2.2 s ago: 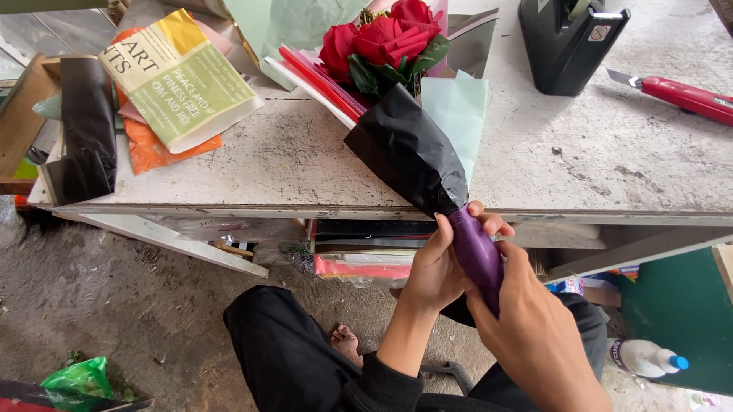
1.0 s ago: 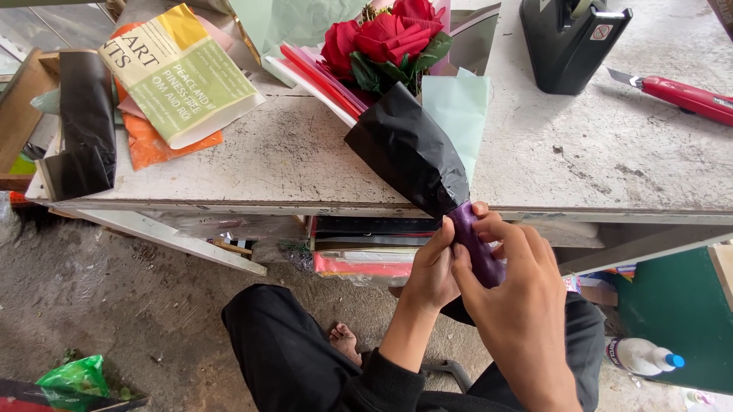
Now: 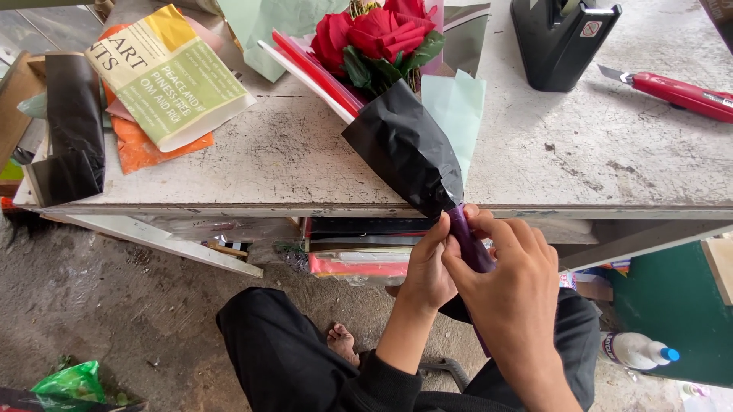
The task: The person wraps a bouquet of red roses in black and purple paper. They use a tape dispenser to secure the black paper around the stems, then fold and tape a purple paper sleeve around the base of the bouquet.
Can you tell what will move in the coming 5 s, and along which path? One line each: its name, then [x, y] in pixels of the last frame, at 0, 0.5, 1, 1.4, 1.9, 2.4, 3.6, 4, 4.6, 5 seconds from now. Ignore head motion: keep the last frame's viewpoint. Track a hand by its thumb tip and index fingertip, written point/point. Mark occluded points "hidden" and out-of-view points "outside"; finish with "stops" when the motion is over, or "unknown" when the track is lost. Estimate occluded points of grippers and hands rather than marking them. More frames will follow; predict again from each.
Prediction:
left hand: [446, 215]/[470, 219] [444, 218]/[470, 217] [445, 211]/[467, 219] [447, 212]/[469, 218] [447, 211]/[469, 217] [450, 212]/[475, 216] [441, 219]/[470, 223] [441, 217]/[470, 222] [443, 234]/[472, 217] [443, 229]/[463, 218]
right hand: [454, 241]/[469, 217] [452, 244]/[472, 217] [449, 270]/[485, 241] [467, 288]/[489, 302] [487, 315]/[514, 349] [522, 333]/[566, 271] [449, 259]/[471, 245] [453, 264]/[468, 285] [458, 262]/[482, 284] [453, 258]/[482, 284]

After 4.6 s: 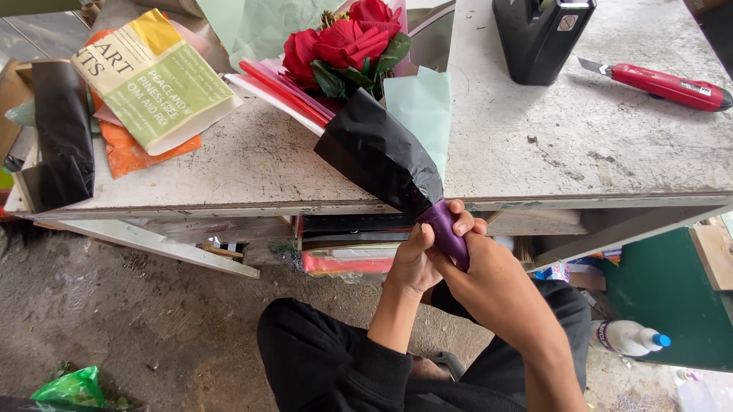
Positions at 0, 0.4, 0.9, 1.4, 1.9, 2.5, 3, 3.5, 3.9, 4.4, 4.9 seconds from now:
left hand: [426, 230]/[455, 213] [426, 225]/[446, 214] [431, 223]/[449, 212] [429, 224]/[448, 213] [432, 224]/[450, 212] [433, 220]/[452, 207] [417, 305]/[445, 291] [406, 203]/[437, 198] [431, 200]/[437, 204] [429, 211]/[441, 207] [419, 210]/[438, 205]
right hand: [442, 258]/[466, 278] [438, 254]/[466, 278] [447, 301]/[489, 325] [506, 332]/[511, 276] [446, 268]/[466, 232] [441, 234]/[450, 208] [437, 228]/[446, 205] [436, 234]/[487, 201] [440, 234]/[492, 200] [443, 248]/[481, 208] [434, 255]/[466, 219]

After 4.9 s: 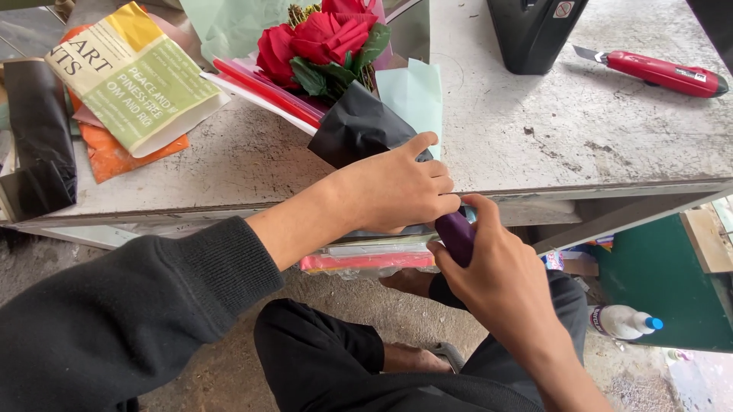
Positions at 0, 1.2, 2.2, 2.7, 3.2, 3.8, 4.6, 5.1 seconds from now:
left hand: [417, 206]/[436, 201] [434, 209]/[440, 200] [425, 194]/[440, 199] [433, 222]/[439, 199] [430, 226]/[440, 199] [430, 211]/[438, 196] [427, 200]/[441, 189] [433, 210]/[438, 189]
right hand: [434, 253]/[465, 214] [469, 301]/[507, 325] [456, 270]/[493, 213] [441, 250]/[463, 255] [444, 250]/[463, 254] [460, 244]/[488, 198] [438, 220]/[450, 205] [438, 217]/[448, 205]

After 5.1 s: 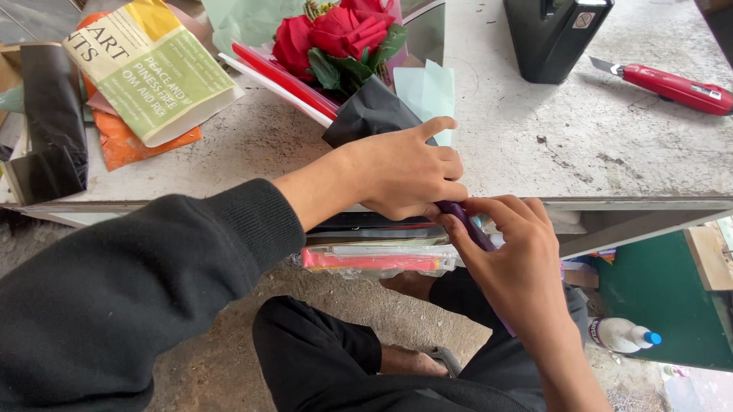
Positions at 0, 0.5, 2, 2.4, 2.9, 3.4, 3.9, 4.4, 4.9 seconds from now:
red rose bouquet in black and purple paper: [387, 136] [402, 134] [402, 135] [404, 125] [410, 122] [409, 123] [407, 127] [407, 129] [409, 123]
left hand: [442, 215]/[448, 194] [468, 202]/[458, 179] [461, 204]/[457, 178] [477, 194]/[460, 170] [483, 186]/[464, 163] [479, 184]/[459, 162] [479, 198]/[462, 167] [476, 191]/[463, 167] [485, 187]/[474, 160]
right hand: [449, 222]/[459, 211] [479, 218]/[492, 194] [475, 209]/[485, 191] [528, 201]/[542, 157] [506, 200]/[513, 166] [490, 189]/[498, 165] [486, 191]/[494, 171] [486, 195]/[494, 173] [491, 201]/[506, 156]

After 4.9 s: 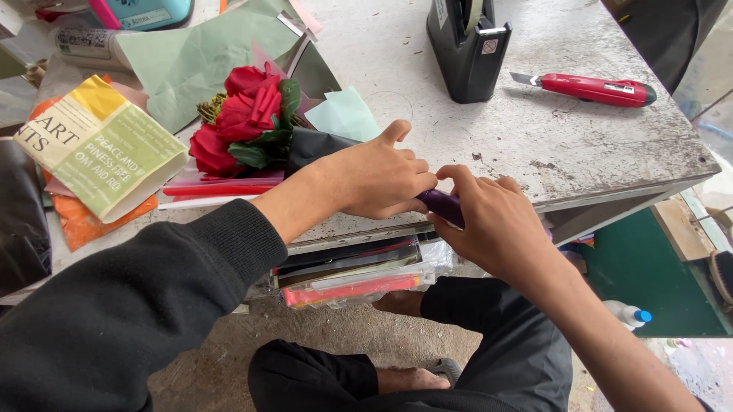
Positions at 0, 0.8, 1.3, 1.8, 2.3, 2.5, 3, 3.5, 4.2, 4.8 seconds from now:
red rose bouquet in black and purple paper: [347, 161] [358, 156] [380, 133] [390, 124] [394, 121] [394, 115] [396, 108] stops
strip of clear tape: hidden hidden hidden hidden hidden [491, 8] [515, 90] [506, 105] [498, 97] [496, 94]
left hand: [428, 210]/[415, 185] [444, 202]/[425, 180] [467, 161]/[444, 149] [478, 135]/[454, 125] [479, 133]/[447, 131] [484, 128]/[451, 126] [491, 118]/[459, 112] stops
right hand: [437, 222]/[442, 178] [526, 236]/[542, 217] [590, 113]/[584, 80] [490, 15]/[504, 19] outside/[500, 18] outside/[503, 18] [542, 138]/[530, 137] [524, 174]/[517, 179] [516, 177]/[510, 183] [508, 163]/[504, 174]

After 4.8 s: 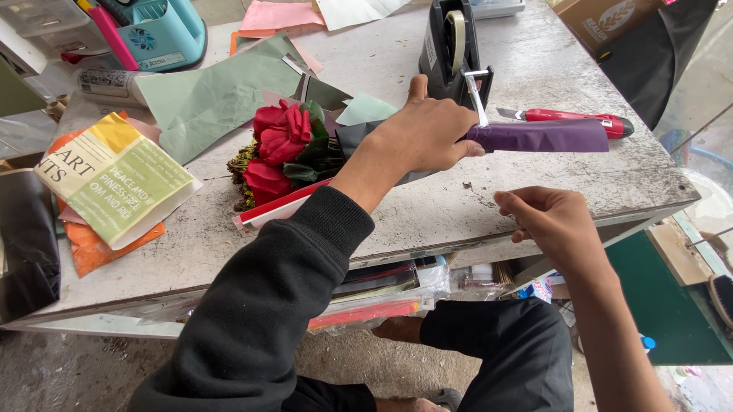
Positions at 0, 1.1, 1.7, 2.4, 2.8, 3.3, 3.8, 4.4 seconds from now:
strip of clear tape: [484, 132] [477, 125] [474, 116] stops
left hand: [483, 153]/[453, 146] [477, 143]/[448, 150] [476, 148]/[445, 154] [480, 145]/[448, 151] [486, 152]/[461, 145] [487, 151]/[467, 139] stops
right hand: [498, 195]/[496, 204] [478, 182]/[478, 185] [467, 157]/[465, 163] [468, 144]/[464, 137] [468, 142]/[467, 129] [469, 147]/[469, 129] [468, 143]/[467, 125] [473, 129]/[473, 116]

